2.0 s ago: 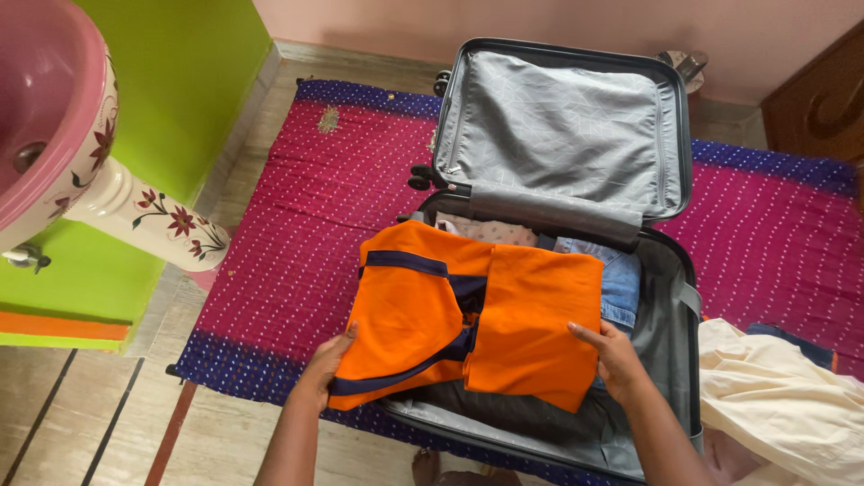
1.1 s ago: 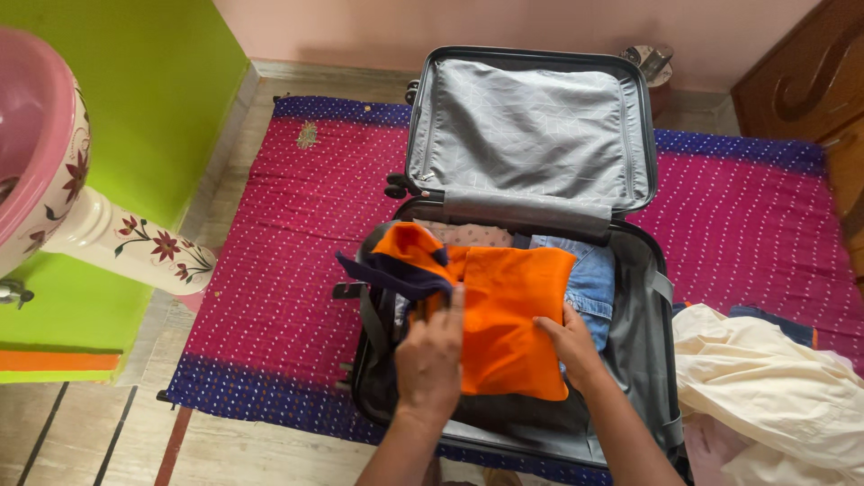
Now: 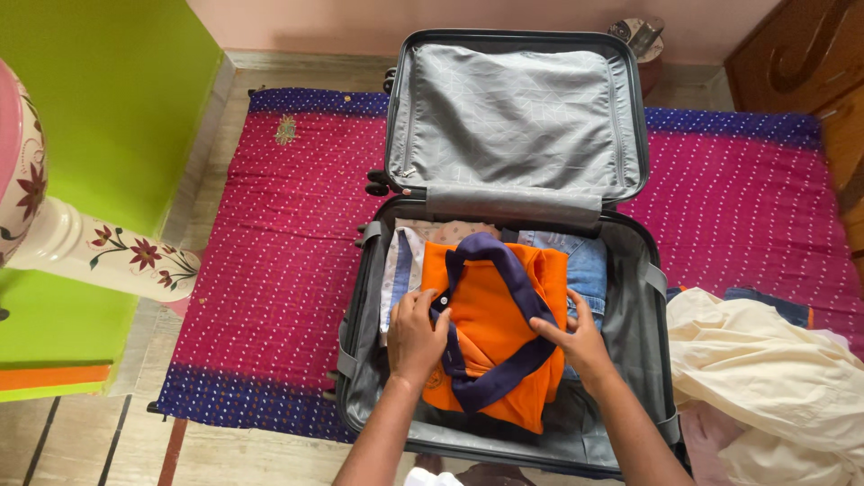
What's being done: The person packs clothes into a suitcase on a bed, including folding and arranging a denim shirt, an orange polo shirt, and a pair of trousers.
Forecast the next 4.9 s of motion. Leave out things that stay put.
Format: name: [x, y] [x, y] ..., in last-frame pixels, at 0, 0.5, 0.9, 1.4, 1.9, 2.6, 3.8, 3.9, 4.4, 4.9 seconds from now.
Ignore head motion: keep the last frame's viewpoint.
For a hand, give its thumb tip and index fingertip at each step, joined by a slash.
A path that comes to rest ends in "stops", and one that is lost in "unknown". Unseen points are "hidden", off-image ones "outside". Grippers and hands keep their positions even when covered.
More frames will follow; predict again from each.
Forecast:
orange polo shirt with navy collar: [494, 328] [494, 329] [517, 328] [511, 333] [518, 339] [516, 340] [518, 377] [519, 383] [516, 406] [524, 427]
left hand: [445, 310]/[433, 290] [436, 268]/[417, 246] [442, 312]/[435, 284] [441, 383]/[431, 358] [460, 386]/[453, 353] [437, 293]/[450, 276] [334, 417]/[340, 407] [331, 421]/[337, 411] [347, 420]/[349, 406] [430, 427]/[384, 354]
right hand: [544, 322]/[561, 292] [534, 354]/[562, 302] [564, 325]/[557, 281] [511, 275]/[517, 250] [572, 318]/[600, 298] [563, 322]/[574, 305] [576, 393]/[587, 381] [585, 398]/[598, 386] [591, 424]/[604, 404] [592, 446]/[634, 383]

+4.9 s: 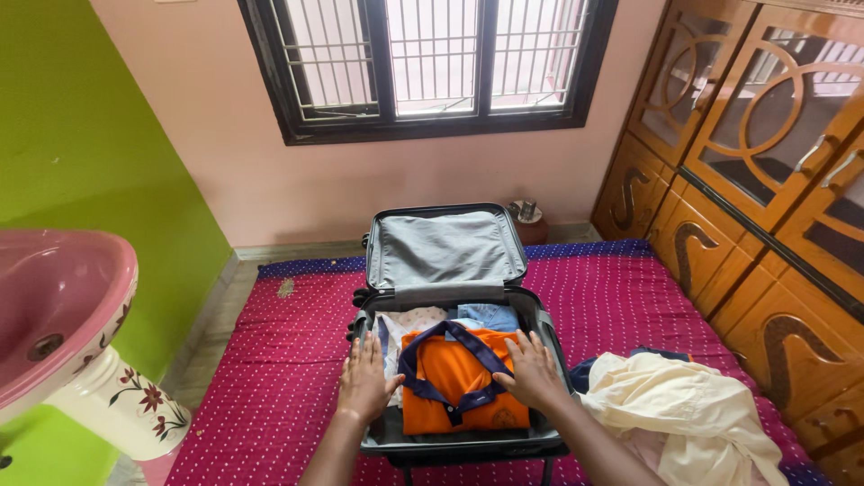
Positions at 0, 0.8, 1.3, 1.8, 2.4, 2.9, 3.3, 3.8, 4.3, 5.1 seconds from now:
left hand: [403, 376]/[374, 336] [439, 402]/[419, 363] [423, 412]/[399, 400] [427, 420]/[414, 417] [451, 384]/[446, 382] [454, 382]/[454, 373] [448, 388]/[458, 368] [449, 412]/[460, 402] [423, 344]/[433, 336] [423, 350]/[430, 348]
right hand: [496, 376]/[510, 337] [513, 416]/[519, 371] [500, 423]/[510, 393] [484, 420]/[495, 420] [468, 385]/[470, 386] [465, 383]/[465, 385] [467, 387]/[464, 368] [479, 395]/[471, 386] [476, 339]/[468, 333] [493, 345]/[496, 339]

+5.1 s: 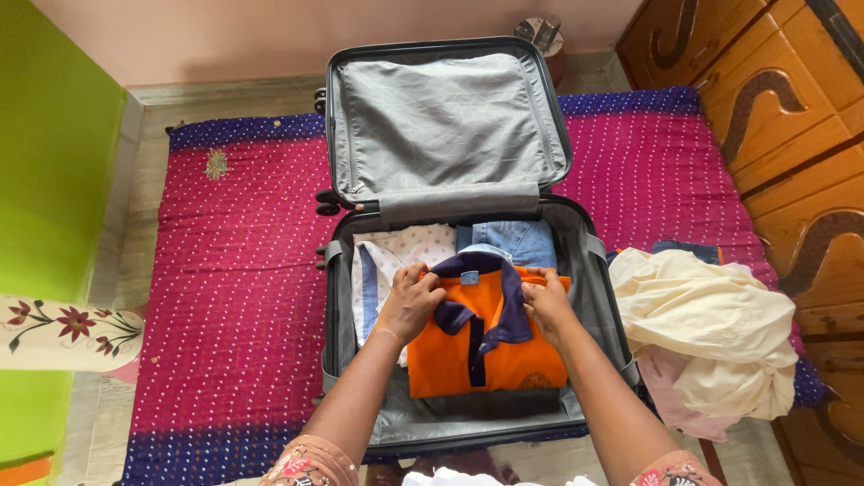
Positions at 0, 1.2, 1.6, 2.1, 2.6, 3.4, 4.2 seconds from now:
orange polo shirt with navy collar: [486, 328] [485, 321] [486, 325] [486, 324] [476, 340] [434, 364] [428, 367]
left hand: [429, 302]/[439, 299] [407, 304]/[385, 296] [436, 339]/[406, 312] [435, 333]/[422, 318] [434, 345]/[436, 334] [364, 375]/[352, 345] [401, 421]/[400, 339]
right hand: [524, 282]/[526, 270] [551, 295]/[565, 280] [541, 329]/[557, 314] [534, 332]/[542, 311] [523, 335]/[530, 312] [482, 373]/[496, 338] [459, 402]/[450, 333]

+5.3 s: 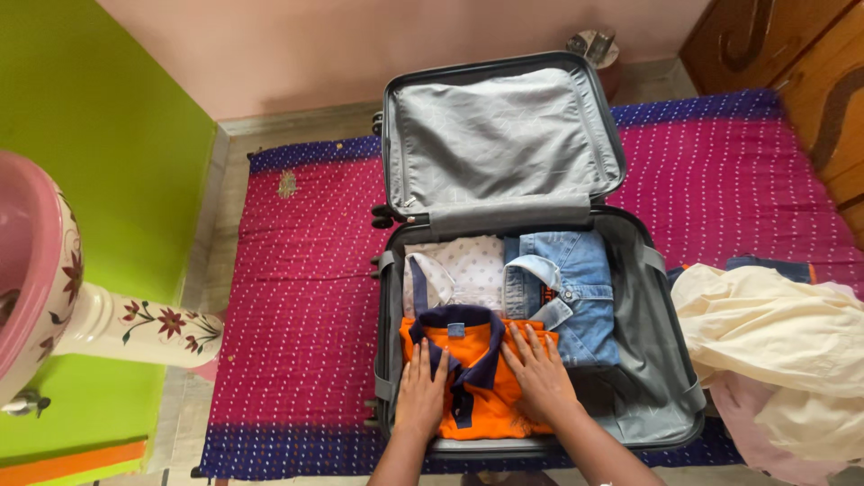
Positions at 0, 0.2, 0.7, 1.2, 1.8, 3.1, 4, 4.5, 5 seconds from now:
orange polo shirt with navy collar: [475, 375] [476, 369] [468, 346] [468, 346] [468, 346] [468, 346] [468, 346] hidden hidden
cream shirt: [774, 348] [774, 348] [774, 348] [774, 348] [774, 348] [774, 348] [774, 348] [797, 350] [782, 352]
left hand: [438, 398]/[444, 345] [444, 399]/[436, 362] [443, 400]/[434, 359] [462, 405]/[428, 369] [527, 465]/[485, 413] [708, 470]/[715, 460] outside outside [840, 415]/[837, 414]
right hand: [517, 405]/[503, 342] [534, 394]/[514, 346] [566, 408]/[551, 364] [599, 433]/[590, 378] outside/[677, 435] outside [824, 480]/[863, 449] [863, 409]/outside [858, 405]/outside

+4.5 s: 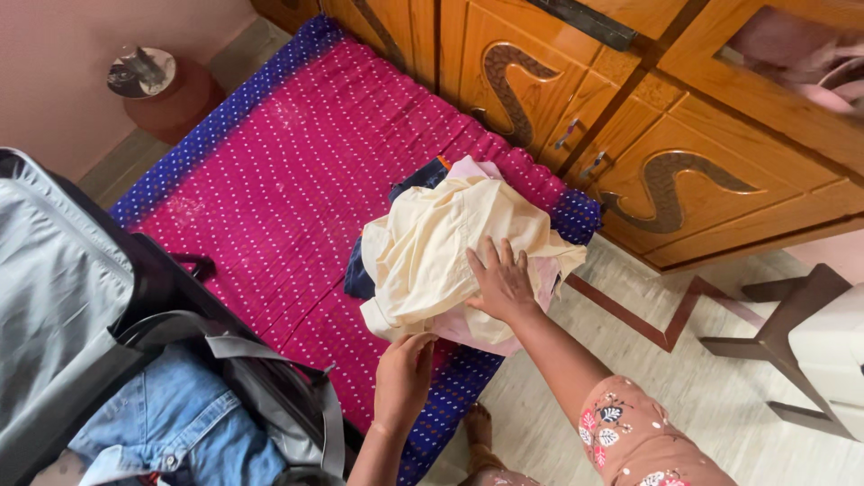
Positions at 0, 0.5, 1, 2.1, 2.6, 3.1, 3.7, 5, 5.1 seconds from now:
cream shirt: [452, 251] [452, 253] [440, 294] [394, 322] [385, 327] [385, 330] [440, 446] stops
light pink garment: [493, 321] [493, 321] [493, 321] [460, 271] [454, 288] [469, 365] stops
beige trousers: hidden hidden hidden [512, 237] [512, 237] [499, 230] [493, 240] [443, 420] [419, 420]
left hand: [430, 342]/[434, 335] [439, 341]/[441, 338] [433, 351]/[403, 332] [449, 341]/[415, 324] [441, 353]/[420, 342] [433, 359]/[389, 340] [439, 309]/[431, 301] outside outside
right hand: [470, 301]/[474, 244] [487, 280]/[475, 251] [435, 343]/[441, 332] [464, 337]/[468, 321] [485, 318]/[476, 302] [505, 279]/[519, 255] [462, 288]/[465, 272] [504, 334]/[465, 314] [484, 313]/[470, 285]

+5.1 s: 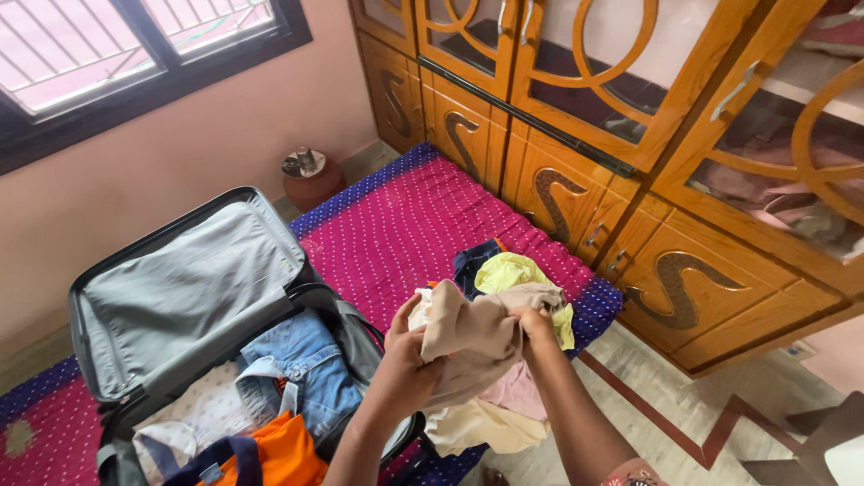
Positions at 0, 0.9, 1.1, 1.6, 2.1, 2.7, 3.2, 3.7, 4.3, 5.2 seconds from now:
beige trousers: [479, 337] [439, 288] [408, 315] [330, 419] outside outside outside outside outside outside
left hand: [444, 361]/[456, 344] [356, 351]/[363, 334] [329, 345]/[353, 341] [259, 420]/[333, 399] [315, 434]/[301, 391] outside/[335, 474] outside outside outside outside
right hand: [522, 302]/[514, 292] [457, 243]/[453, 188] [425, 247]/[407, 197] [313, 420]/[268, 376] outside [418, 407]/[384, 415] [373, 463]/[362, 455] outside/[298, 473] outside [331, 450]/[311, 424]

